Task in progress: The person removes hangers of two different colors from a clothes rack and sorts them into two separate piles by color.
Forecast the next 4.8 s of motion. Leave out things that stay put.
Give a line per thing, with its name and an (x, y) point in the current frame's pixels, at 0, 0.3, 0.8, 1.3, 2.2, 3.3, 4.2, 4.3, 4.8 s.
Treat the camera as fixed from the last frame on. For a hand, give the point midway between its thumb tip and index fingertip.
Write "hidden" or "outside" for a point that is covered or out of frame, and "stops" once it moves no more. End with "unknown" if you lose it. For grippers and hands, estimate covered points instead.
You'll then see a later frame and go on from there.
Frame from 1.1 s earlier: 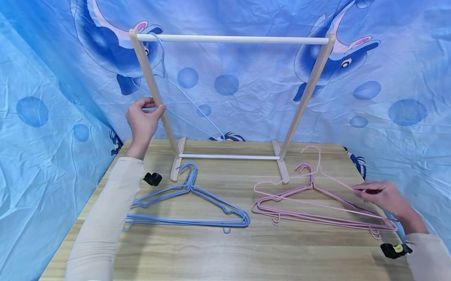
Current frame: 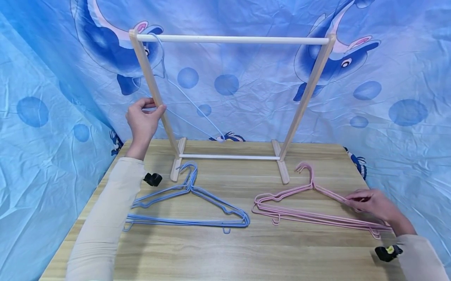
light blue wire hanger: (173, 97) (173, 97) (173, 97) (173, 97) (173, 97) (172, 97) (172, 92) (173, 89) (179, 81)
right hand: (346, 204) (344, 205) (343, 203) (323, 176) (266, 124) (192, 103) (190, 99) (191, 97) (201, 90)

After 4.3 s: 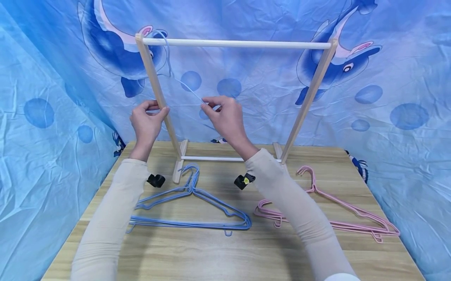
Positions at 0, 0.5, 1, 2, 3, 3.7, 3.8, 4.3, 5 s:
light blue wire hanger: (177, 92) (184, 84) (201, 89) (229, 109) (225, 148) (202, 174) (199, 175) (185, 192) (185, 200)
right hand: (196, 101) (207, 94) (226, 99) (259, 118) (252, 150) (229, 174) (226, 177) (212, 191) (208, 199)

